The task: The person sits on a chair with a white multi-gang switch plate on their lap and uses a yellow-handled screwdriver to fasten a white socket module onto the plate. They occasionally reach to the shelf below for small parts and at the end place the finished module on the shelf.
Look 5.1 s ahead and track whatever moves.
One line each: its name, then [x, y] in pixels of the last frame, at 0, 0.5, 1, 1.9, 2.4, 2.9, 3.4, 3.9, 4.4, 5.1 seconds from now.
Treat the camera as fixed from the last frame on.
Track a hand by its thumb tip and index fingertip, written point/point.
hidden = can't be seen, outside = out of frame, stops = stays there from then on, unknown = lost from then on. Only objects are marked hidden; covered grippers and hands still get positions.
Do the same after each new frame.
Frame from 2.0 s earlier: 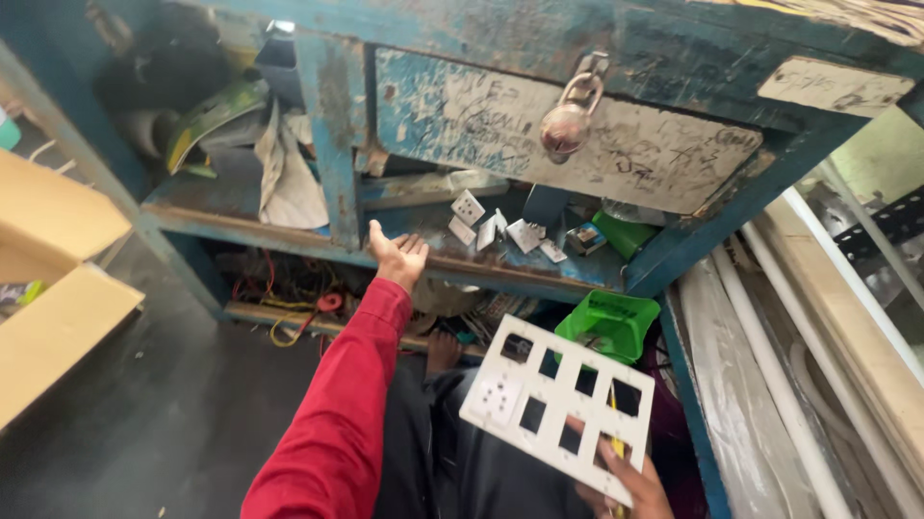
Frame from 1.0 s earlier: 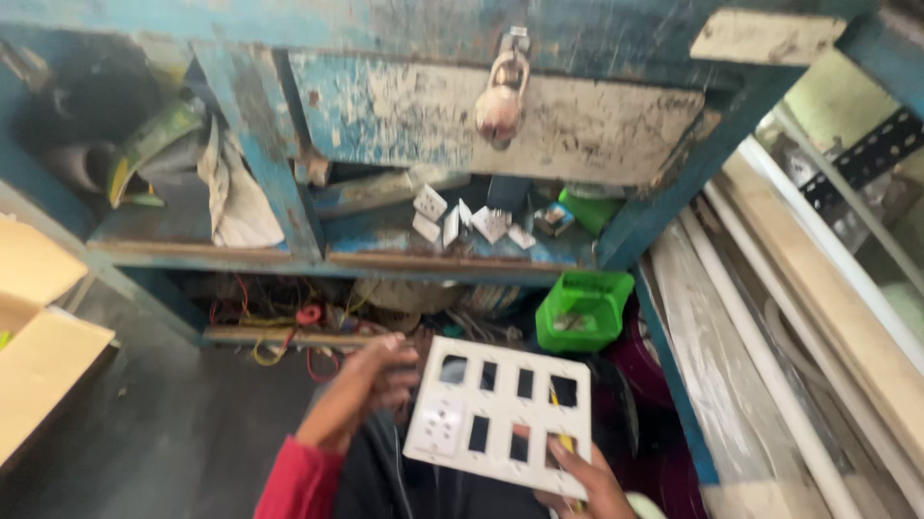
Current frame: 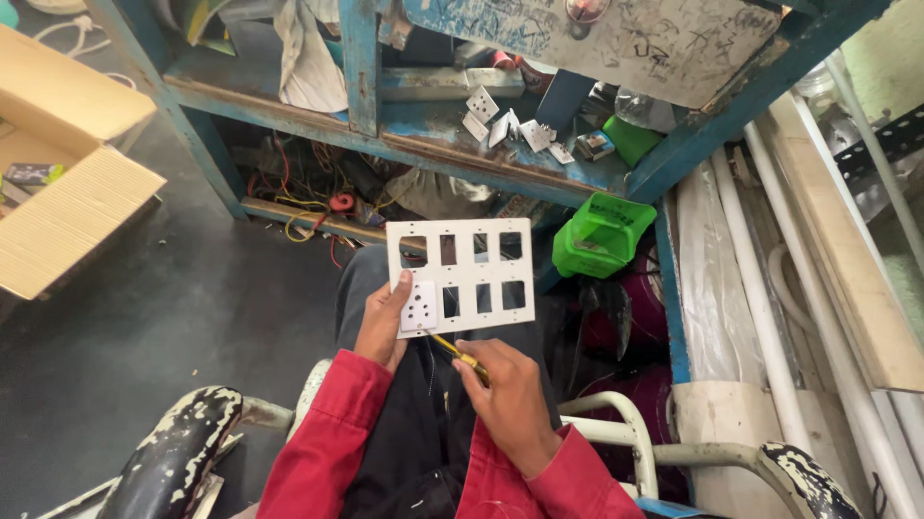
white multi-gang switch plate with socket: [461, 275] [453, 271] [451, 268] [453, 266] [461, 270] [458, 271] [457, 271] [456, 270] [458, 275] [500, 313]
yellow-handled screwdriver: [462, 356] [461, 351] [454, 341] [452, 336] [450, 333] [445, 329] [445, 330] [445, 330] [453, 343] [468, 366]
left hand: [402, 275]/[426, 276] [397, 273]/[423, 274] [389, 272]/[421, 270] [392, 269]/[423, 265] [398, 273]/[429, 270] [397, 272]/[426, 270] [395, 273]/[426, 271] [395, 274]/[426, 273] [394, 274]/[427, 273] [427, 301]/[464, 307]
right hand: [459, 363]/[462, 343] [459, 359]/[461, 339] [450, 348]/[452, 334] [443, 341]/[442, 338] [446, 346]/[458, 311] [448, 337]/[464, 337] [460, 342]/[443, 331] [453, 335]/[473, 344] [450, 349]/[438, 336] [473, 371]/[472, 366]

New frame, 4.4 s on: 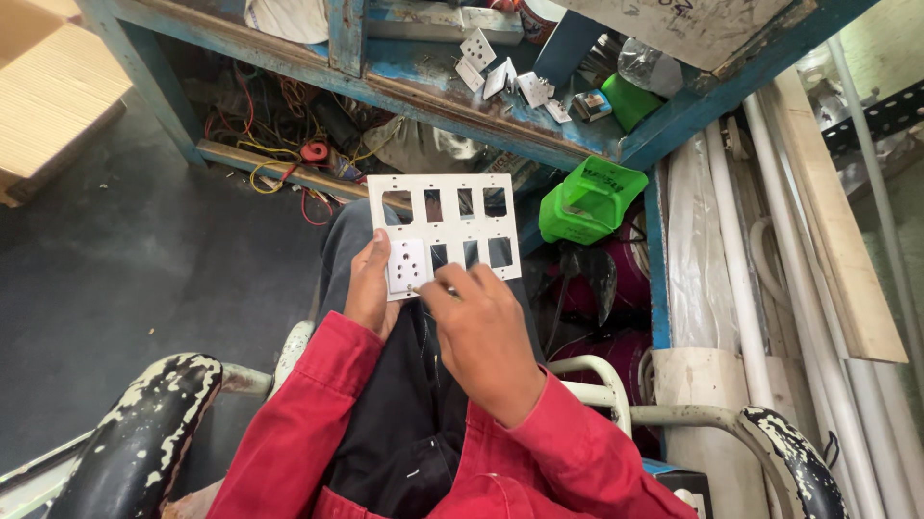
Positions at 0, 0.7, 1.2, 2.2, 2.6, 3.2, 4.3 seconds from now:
white multi-gang switch plate with socket: [445, 235] [486, 276] [488, 275] [490, 273] [483, 269] [502, 260] [509, 268]
yellow-handled screwdriver: [443, 306] [461, 330] [451, 322] [529, 267] [572, 249] [596, 248] [598, 251]
left hand: [377, 231]/[411, 231] [411, 261]/[449, 269] [411, 261]/[446, 265] [419, 262]/[454, 265] [418, 259]/[452, 260] [418, 281]/[444, 278] [447, 329]/[463, 304]
right hand: [442, 312]/[429, 299] [466, 335]/[465, 330] [449, 339]/[458, 323] [552, 266]/[545, 264] [557, 256]/[570, 265] [574, 257]/[576, 267] [577, 262]/[585, 277]

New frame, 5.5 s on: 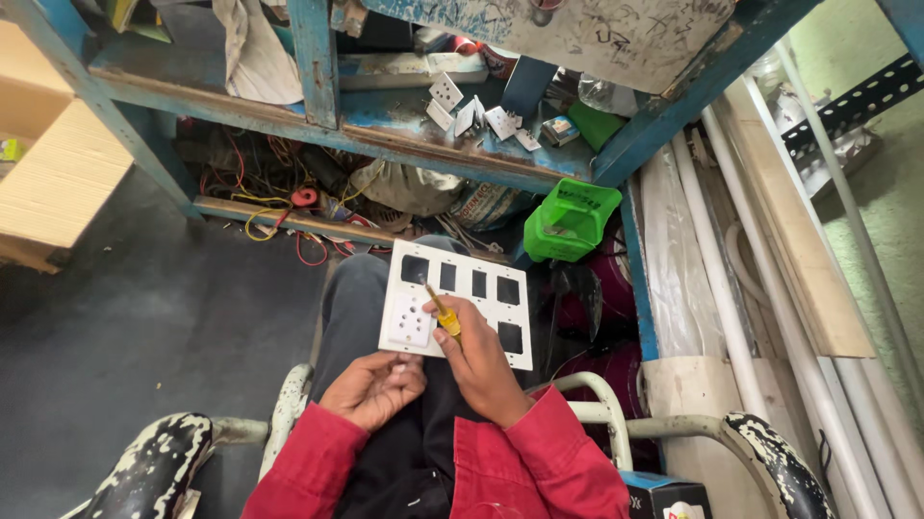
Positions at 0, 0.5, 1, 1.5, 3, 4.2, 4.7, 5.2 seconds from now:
right hand: [440, 330]/[435, 307] [432, 335]/[432, 310] [428, 336]/[428, 311] [442, 330]/[440, 325] [436, 327]/[447, 330] [436, 328]/[423, 310] [440, 330]/[427, 312] [439, 332]/[431, 312]

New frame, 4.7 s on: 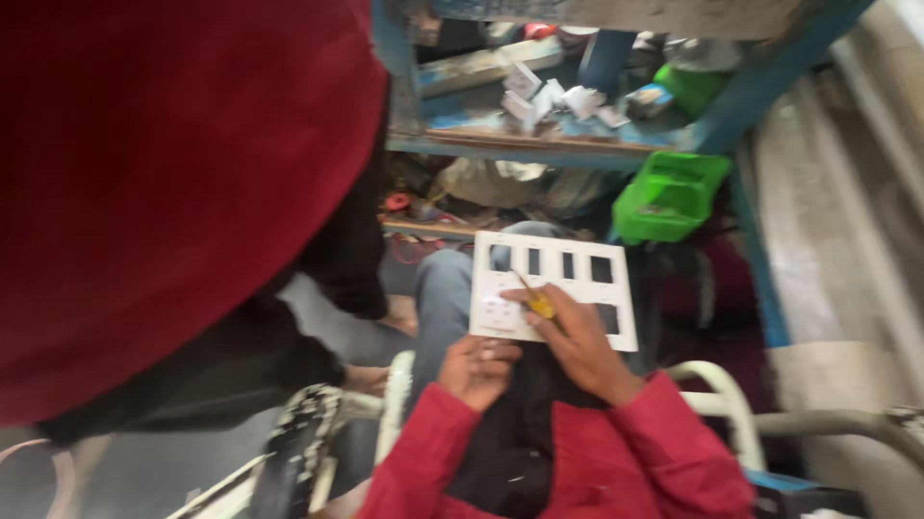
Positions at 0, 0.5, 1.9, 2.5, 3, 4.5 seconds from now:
yellow-handled screwdriver: [537, 300] [537, 305] [530, 314] [521, 325] [518, 326] [525, 334]
right hand: [532, 315]/[519, 298] [531, 317]/[522, 299] [530, 323]/[513, 297] [534, 336]/[522, 314] [528, 337]/[515, 315] [534, 343]/[516, 318]

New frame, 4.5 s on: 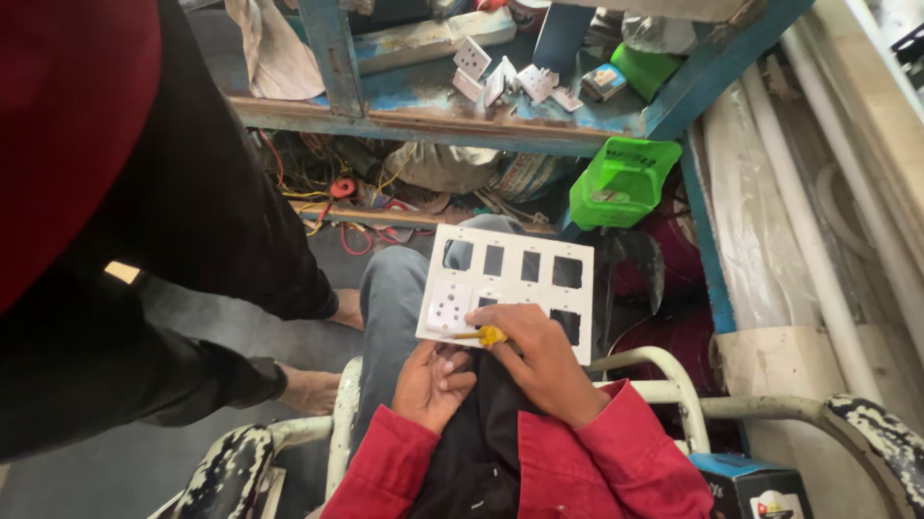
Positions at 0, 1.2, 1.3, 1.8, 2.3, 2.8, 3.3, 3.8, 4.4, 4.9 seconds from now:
yellow-handled screwdriver: [487, 336] [495, 326] [495, 325] [493, 325] [496, 322] [491, 322] [497, 320] [498, 322] [492, 325] [510, 320]
left hand: [436, 329]/[453, 328] [443, 319]/[453, 329] [441, 321]/[451, 329] [435, 320]/[447, 327] [442, 320]/[473, 302] [440, 318]/[467, 300] [436, 322]/[447, 324] [443, 320]/[457, 319] [439, 322]/[454, 320] [438, 330]/[453, 327]
right hand: [496, 345]/[476, 319] [502, 332]/[483, 311] [501, 332]/[482, 311] [499, 334]/[481, 313] [496, 328]/[483, 310] [497, 334]/[481, 311] [495, 328]/[476, 312] [501, 331]/[478, 310] [500, 332]/[477, 309] [508, 330]/[489, 308]

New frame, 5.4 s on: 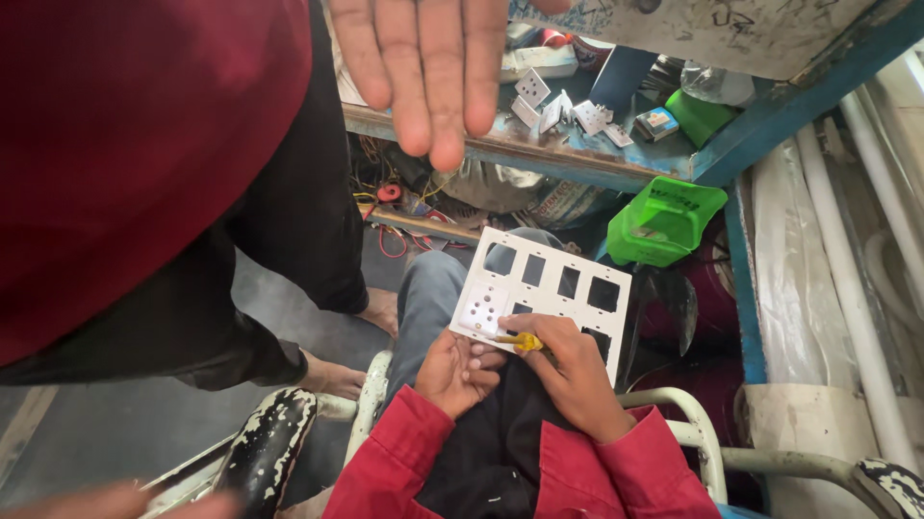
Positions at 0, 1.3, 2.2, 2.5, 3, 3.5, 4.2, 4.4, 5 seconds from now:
white multi-gang switch plate with socket: [541, 304] [535, 298] [532, 247] stops
yellow-handled screwdriver: [524, 342] [529, 321] [524, 276] [541, 269] [549, 255] [553, 253] [538, 259] stops
left hand: [471, 314]/[499, 317] [474, 302]/[492, 319] [475, 285]/[479, 290] [478, 278]/[488, 274] [471, 278]/[481, 275] [472, 264]/[470, 288] [469, 265]/[487, 274] [470, 263]/[488, 274] [478, 269]/[486, 283]
right hand: [525, 347]/[508, 322] [522, 326]/[515, 309] [529, 285]/[510, 268] [532, 273]/[523, 268] [535, 262]/[533, 268] [538, 260]/[536, 267] [529, 268]/[529, 270] stops

